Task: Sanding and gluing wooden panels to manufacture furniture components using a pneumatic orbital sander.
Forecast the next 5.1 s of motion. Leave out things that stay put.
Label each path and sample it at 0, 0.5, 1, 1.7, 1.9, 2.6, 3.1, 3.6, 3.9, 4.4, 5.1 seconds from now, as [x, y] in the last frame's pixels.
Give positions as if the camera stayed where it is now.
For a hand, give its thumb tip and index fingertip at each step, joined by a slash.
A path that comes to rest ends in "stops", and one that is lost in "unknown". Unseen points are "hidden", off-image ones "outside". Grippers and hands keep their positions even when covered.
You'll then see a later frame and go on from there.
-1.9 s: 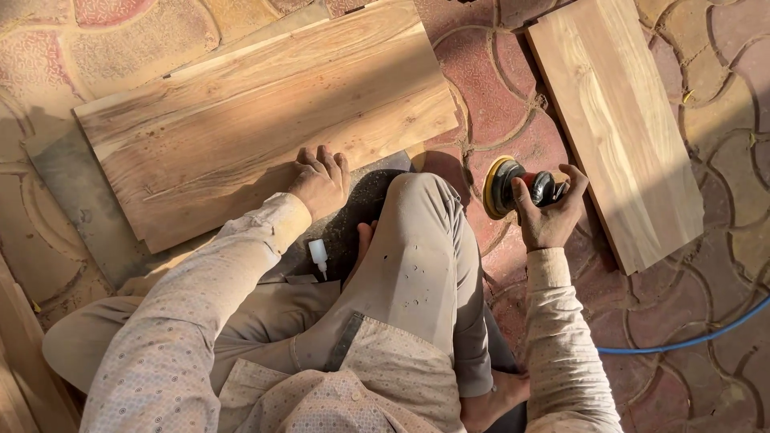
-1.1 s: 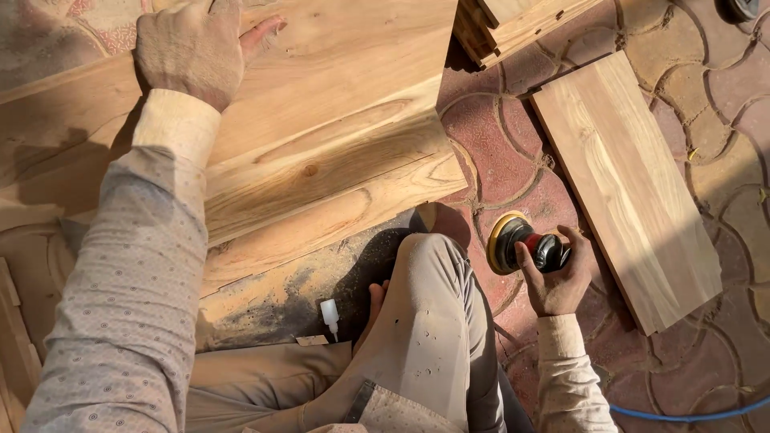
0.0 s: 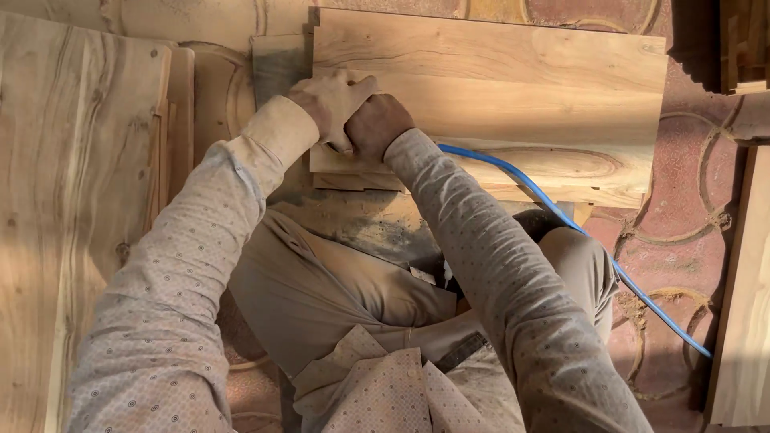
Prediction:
pneumatic orbital sander with blue hose: [356, 123] [300, 141] [305, 131] [327, 126] [384, 113] [489, 137] [353, 131] [447, 142] [479, 130] [426, 124] [626, 143]
left hand: [341, 154]/[365, 89] [294, 166]/[298, 99] [297, 153]/[305, 90] [321, 157]/[323, 94] [377, 147]/[382, 76] [473, 162]/[513, 100] [348, 165]/[351, 98] [437, 174]/[456, 103] [462, 150]/[504, 90] [426, 159]/[439, 93] [605, 161]/[659, 106]
right hand: [345, 141]/[348, 123] [292, 149]/[297, 127] [297, 136]/[303, 114] [317, 146]/[328, 129] [374, 139]/[384, 116] [469, 140]/[484, 130] [338, 153]/[350, 129] [424, 164]/[444, 145] [461, 130]/[477, 120] [408, 142]/[422, 125] [599, 140]/[623, 124]

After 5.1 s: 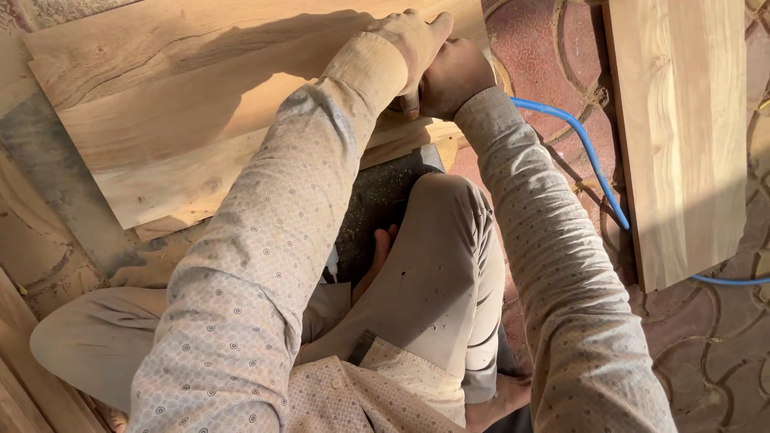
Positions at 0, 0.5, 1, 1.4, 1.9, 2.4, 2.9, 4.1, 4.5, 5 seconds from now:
pneumatic orbital sander with blue hose: [423, 84] [281, 110] [102, 186] [124, 185] [377, 112] [498, 72] [493, 65] [370, 78] [281, 102] [446, 87]
left hand: [409, 117]/[436, 30] [277, 151]/[276, 65] [111, 234]/[65, 148] [143, 235]/[108, 145] [374, 163]/[374, 76] [488, 102]/[522, 29] [479, 90]/[521, 20] [361, 116]/[374, 34] [287, 145]/[266, 67] [433, 116]/[462, 39]
right hand: [399, 92]/[413, 64] [273, 122]/[283, 104] [124, 212]/[110, 181] [137, 208]/[138, 185] [360, 123]/[367, 106] [470, 88]/[494, 79] [473, 82]/[492, 65] [352, 95]/[365, 71] [275, 121]/[287, 103] [420, 94]/[437, 72]

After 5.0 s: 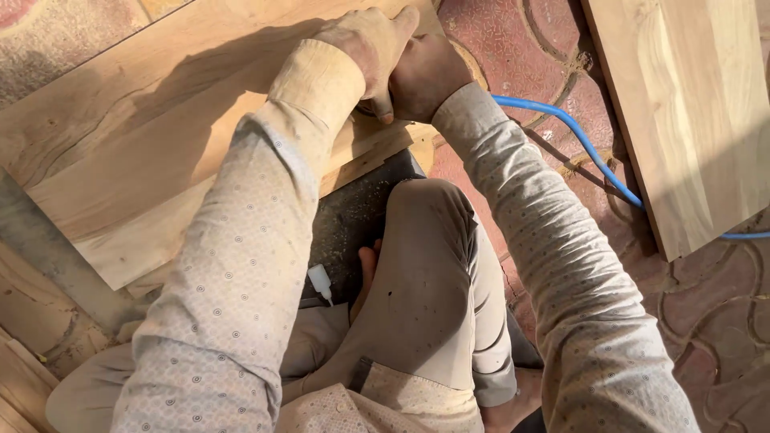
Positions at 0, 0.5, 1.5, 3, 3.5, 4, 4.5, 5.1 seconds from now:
pneumatic orbital sander with blue hose: [392, 84] [394, 121] [249, 182] [426, 8] [402, 74] [251, 169] [184, 210] [272, 175]
wooden panel with pale stripes: [683, 108] [683, 108] [683, 108] [683, 108] [683, 108] [683, 108] [683, 108] [664, 85]
left hand: [383, 119]/[399, 28] [378, 158]/[397, 76] [263, 227]/[233, 145] [413, 44]/outside [385, 99]/[423, 27] [254, 196]/[263, 138] [135, 194]/[150, 176] [227, 151]/[241, 144]
right hand: [368, 97]/[380, 70] [380, 134]/[393, 120] [239, 195]/[244, 174] [413, 7]/outside [383, 75]/[401, 65] [251, 178]/[245, 154] [191, 219]/[138, 179] [664, 158]/[653, 167]

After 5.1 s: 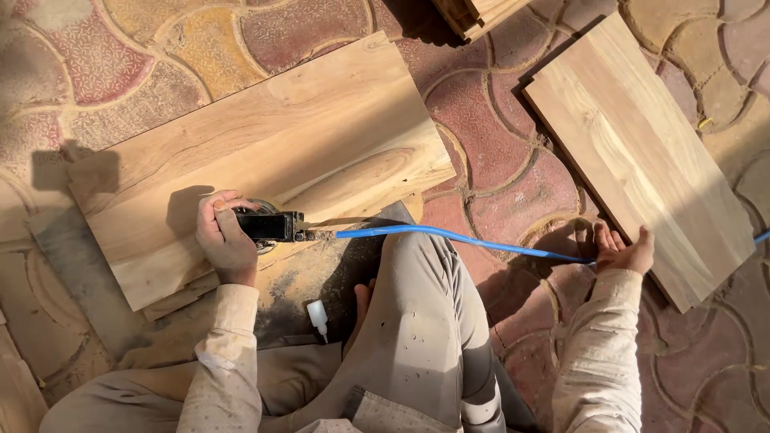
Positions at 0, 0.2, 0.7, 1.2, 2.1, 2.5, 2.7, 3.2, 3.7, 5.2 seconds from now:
pneumatic orbital sander with blue hose: [260, 226] [260, 216] [236, 226] [116, 279] [3, 288] [33, 303] [48, 295] outside [6, 302] [82, 198]
wooden panel with dark oval grain: [262, 171] [262, 171] [262, 171] [262, 171] [200, 208] [189, 215] [193, 214] [161, 223] stops
wooden panel with pale stripes: [640, 162] [660, 167] [585, 94] stops
left hand: [220, 202]/[234, 197] [217, 191]/[235, 190] [192, 201]/[206, 193] [54, 270]/[73, 255] outside outside outside/[10, 279] outside outside [39, 171]/[54, 162]
right hand: [648, 228]/[641, 238] [684, 226]/[681, 238] [330, 215]/[323, 144] [125, 271]/[96, 243] [47, 210]/[65, 162] [59, 215]/[70, 167] [67, 208]/[78, 168] outside [34, 315]/outside [58, 197]/[48, 158]

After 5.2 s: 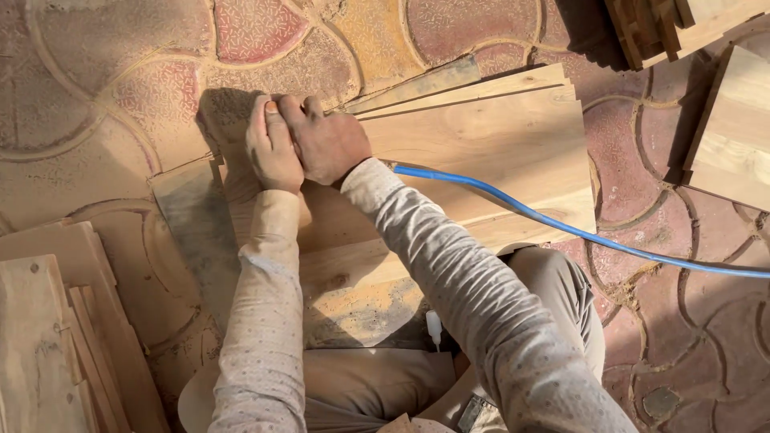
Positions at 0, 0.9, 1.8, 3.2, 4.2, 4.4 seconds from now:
pneumatic orbital sander with blue hose: [301, 144] [570, 87] [184, 201] [548, 130] [474, 97] [448, 103]
left hand: [270, 107]/[275, 97] [585, 36]/[584, 44] [130, 170]/[159, 174] [564, 83]/[562, 90] [478, 43]/[478, 54] [447, 49]/[450, 61]
right hand: [282, 139]/[285, 94] [550, 91]/[585, 45] [165, 198]/[155, 167] [534, 121]/[559, 91] [462, 90]/[486, 52] [439, 95]/[463, 54]

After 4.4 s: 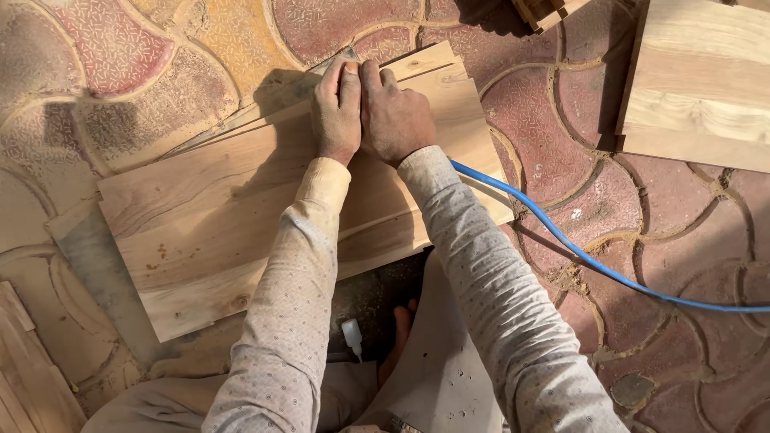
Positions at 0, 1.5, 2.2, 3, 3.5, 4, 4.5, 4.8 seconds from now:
pneumatic orbital sander with blue hose: [365, 115] [253, 205] [118, 311] [462, 170] [467, 173] [228, 228] [112, 302] [157, 288]
left hand: [350, 64]/[360, 74] [212, 168]/[229, 175] [62, 302]/[90, 297] [454, 125]/[457, 134] [463, 131]/[464, 136] [182, 197]/[206, 201] [47, 285]/[79, 276] [100, 271]/[133, 262]
right hand: [355, 108]/[370, 66] [239, 199]/[239, 166] [89, 316]/[86, 294] [448, 165]/[465, 125] [451, 173]/[470, 137] [210, 234]/[208, 196] [93, 313]/[75, 277] [141, 295]/[125, 262]

